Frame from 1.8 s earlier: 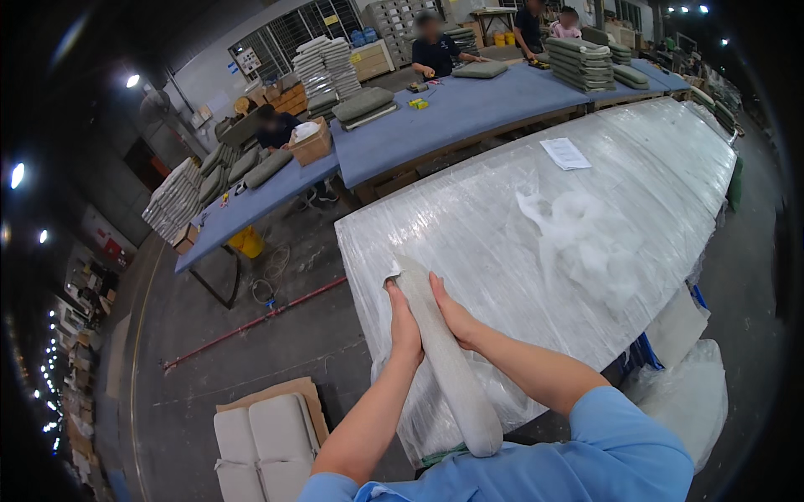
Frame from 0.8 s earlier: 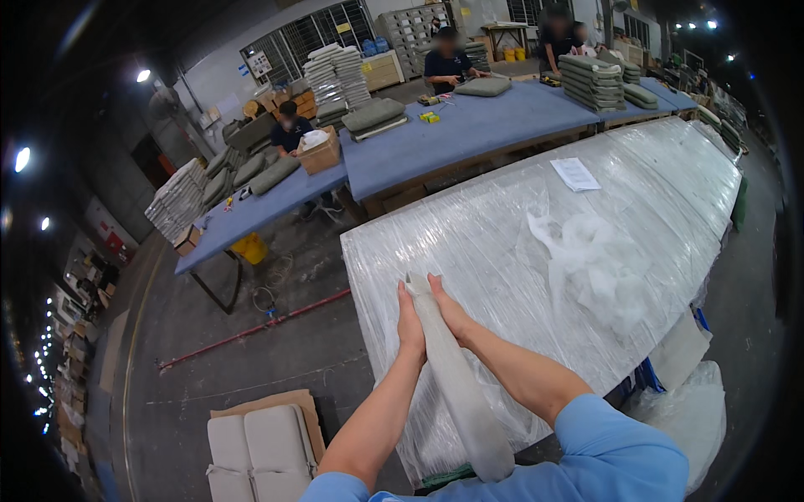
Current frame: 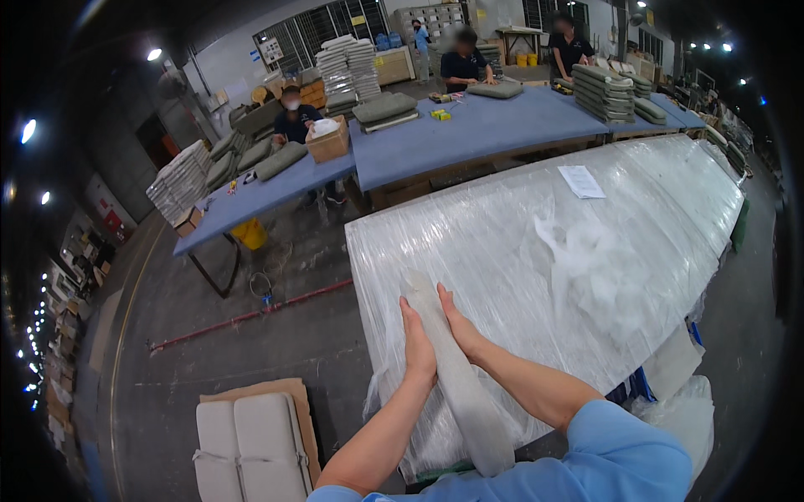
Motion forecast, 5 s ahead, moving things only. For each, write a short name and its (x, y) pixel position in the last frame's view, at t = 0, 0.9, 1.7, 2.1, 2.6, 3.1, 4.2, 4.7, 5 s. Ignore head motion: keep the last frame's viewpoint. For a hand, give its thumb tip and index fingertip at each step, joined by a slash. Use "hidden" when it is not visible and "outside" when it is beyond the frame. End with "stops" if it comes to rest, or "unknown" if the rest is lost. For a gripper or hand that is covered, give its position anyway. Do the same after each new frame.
light gray fabric cushion: (457, 374) (470, 390) (463, 407) (455, 376) (455, 386) (449, 372) (457, 388) (456, 383) (459, 391)
left hand: (407, 307)/(407, 295) (431, 332)/(417, 316) (432, 361)/(416, 338) (440, 377)/(425, 352) (429, 390)/(423, 362) (436, 396)/(419, 368) (452, 435)/(435, 399) (460, 436)/(441, 400) (457, 440)/(435, 404)
right hand: (442, 287)/(432, 288) (431, 328)/(442, 296) (429, 368)/(439, 322) (461, 377)/(462, 343) (480, 372)/(464, 345) (438, 404)/(448, 358) (485, 418)/(481, 382) (445, 463)/(463, 399) (482, 433)/(483, 390)

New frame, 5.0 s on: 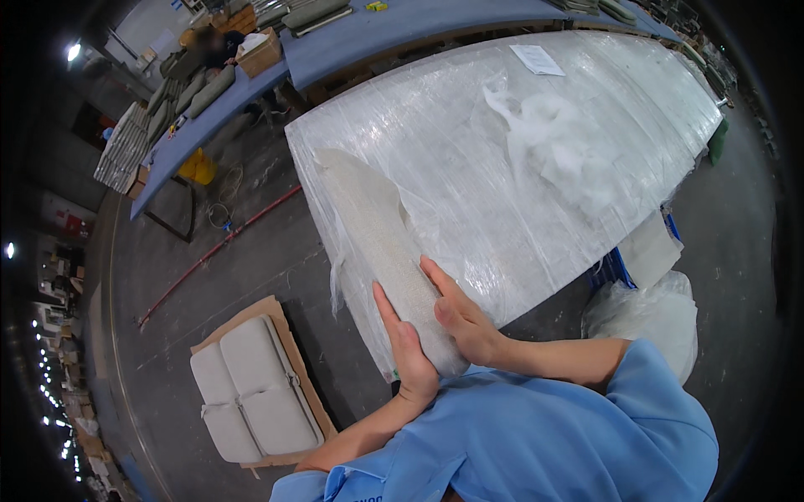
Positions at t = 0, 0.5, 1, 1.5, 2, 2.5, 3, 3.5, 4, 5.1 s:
light gray fabric cushion: (394, 264) (380, 258) (398, 249) (395, 237) (394, 242) (395, 238) (395, 238) (386, 232) (399, 230) (400, 237)
left hand: (401, 322)/(374, 284) (390, 291)/(361, 264) (338, 175)/(327, 170) (327, 159)/(323, 153) (321, 169)/(317, 165) (314, 161)/(322, 162) (301, 137)/(313, 140) (304, 126)/(317, 135) (304, 139)/(336, 148) (365, 152)/(367, 153)
right hand: (429, 309)/(424, 260) (404, 308)/(406, 254) (358, 144)/(359, 130) (338, 133)/(334, 147) (337, 145)/(331, 166) (341, 149)/(337, 167) (348, 146)/(345, 171) (353, 151)/(356, 172) (357, 131)/(354, 150) (324, 130)/(344, 133)

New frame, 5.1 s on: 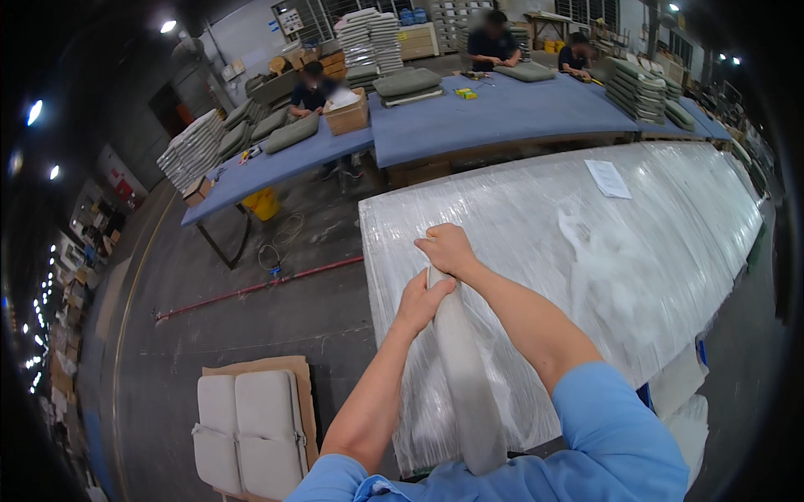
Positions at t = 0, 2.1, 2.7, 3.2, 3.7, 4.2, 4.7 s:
light gray fabric cushion: (462, 366) (465, 357) (463, 401) (454, 429) (470, 421) (479, 417) (464, 354)
left hand: (452, 280)/(451, 277) (419, 382)/(410, 344) (379, 426)/(367, 399) (330, 427)/(368, 429) (442, 457)/(443, 420) (489, 402)/(479, 359) (403, 400)/(362, 357)
right hand: (413, 240)/(431, 247) (540, 283)/(527, 276) (563, 353)/(530, 348) (578, 370)/(545, 376) (557, 363)/(530, 368) (502, 407)/(497, 411) (509, 363)/(509, 342)

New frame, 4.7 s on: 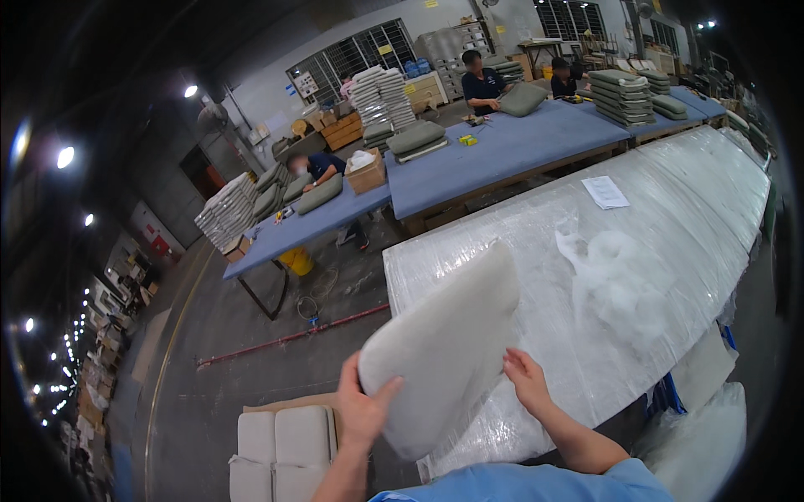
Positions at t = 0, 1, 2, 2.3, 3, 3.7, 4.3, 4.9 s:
light gray fabric cushion: (446, 345) (460, 378) (431, 386) (427, 392) (435, 372) (444, 376) (439, 386) (447, 384)
left hand: (399, 381)/(369, 350) (458, 403)/(442, 363) (406, 433)/(385, 408) (410, 428)/(393, 408) (404, 416)/(392, 399) (403, 417)/(401, 409) (423, 442)/(413, 420) (425, 442)/(397, 415)
right hand: (505, 365)/(506, 349) (474, 386)/(481, 358) (421, 418)/(407, 395) (422, 415)/(414, 399) (413, 410)/(406, 395) (414, 414)/(416, 408) (420, 428)/(424, 421) (419, 415)/(420, 407)

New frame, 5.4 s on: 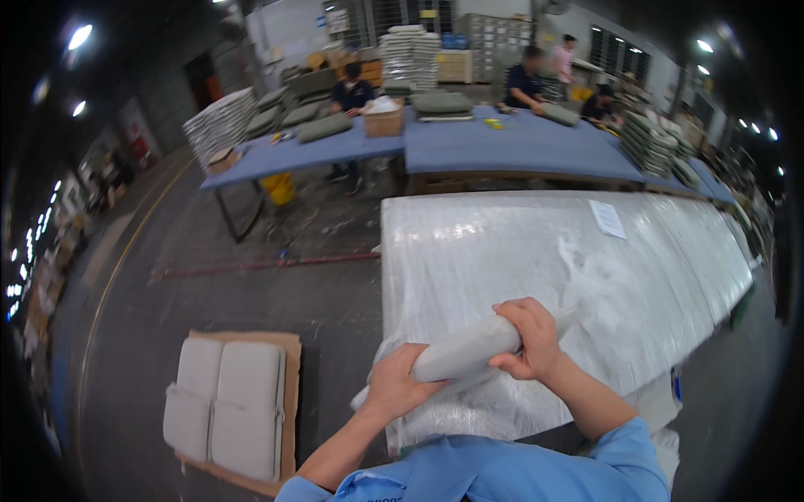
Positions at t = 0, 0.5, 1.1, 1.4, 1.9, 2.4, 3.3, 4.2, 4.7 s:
light gray fabric cushion: (465, 354) (477, 392) (498, 405) (503, 399) (505, 394) (465, 397) (473, 481) (470, 484) (458, 486)
left hand: (450, 382)/(432, 352) (474, 404)/(469, 364) (513, 416)/(504, 390) (515, 410)/(502, 383) (497, 423)/(497, 380) (447, 414)/(452, 368) (444, 478)/(487, 467) (452, 491)/(485, 479) (451, 481)/(464, 471)
right hand: (490, 357)/(499, 313) (522, 355)/(513, 346) (524, 363)/(521, 386) (533, 361)/(517, 376) (521, 385)/(501, 383) (512, 380)/(489, 381) (472, 492)/(485, 470) (488, 483)/(475, 467) (457, 495)/(471, 480)

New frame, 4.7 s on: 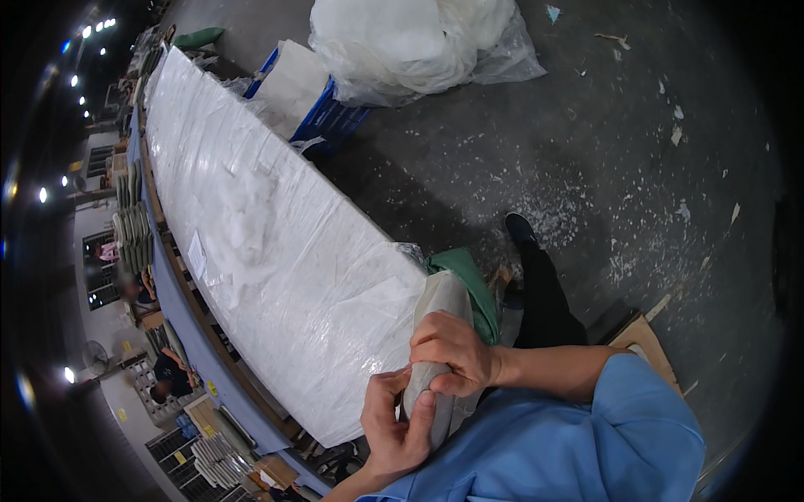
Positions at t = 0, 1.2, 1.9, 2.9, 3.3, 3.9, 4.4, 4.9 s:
light gray fabric cushion: (433, 374) (416, 349) (438, 346) (415, 342) (414, 338) (408, 343) (407, 343) (400, 343)
left hand: (427, 394)/(411, 375) (358, 306)/(392, 258) (378, 259)/(406, 228) (361, 296)/(384, 247) (320, 291)/(350, 238) (323, 322)/(345, 264) (321, 322)/(333, 267) (287, 346)/(288, 282)
right hand: (433, 390)/(417, 360) (440, 331)/(424, 264) (470, 289)/(457, 264) (429, 312)/(424, 261) (446, 322)/(436, 270) (434, 335)/(429, 276) (444, 339)/(433, 275) (438, 350)/(427, 284)

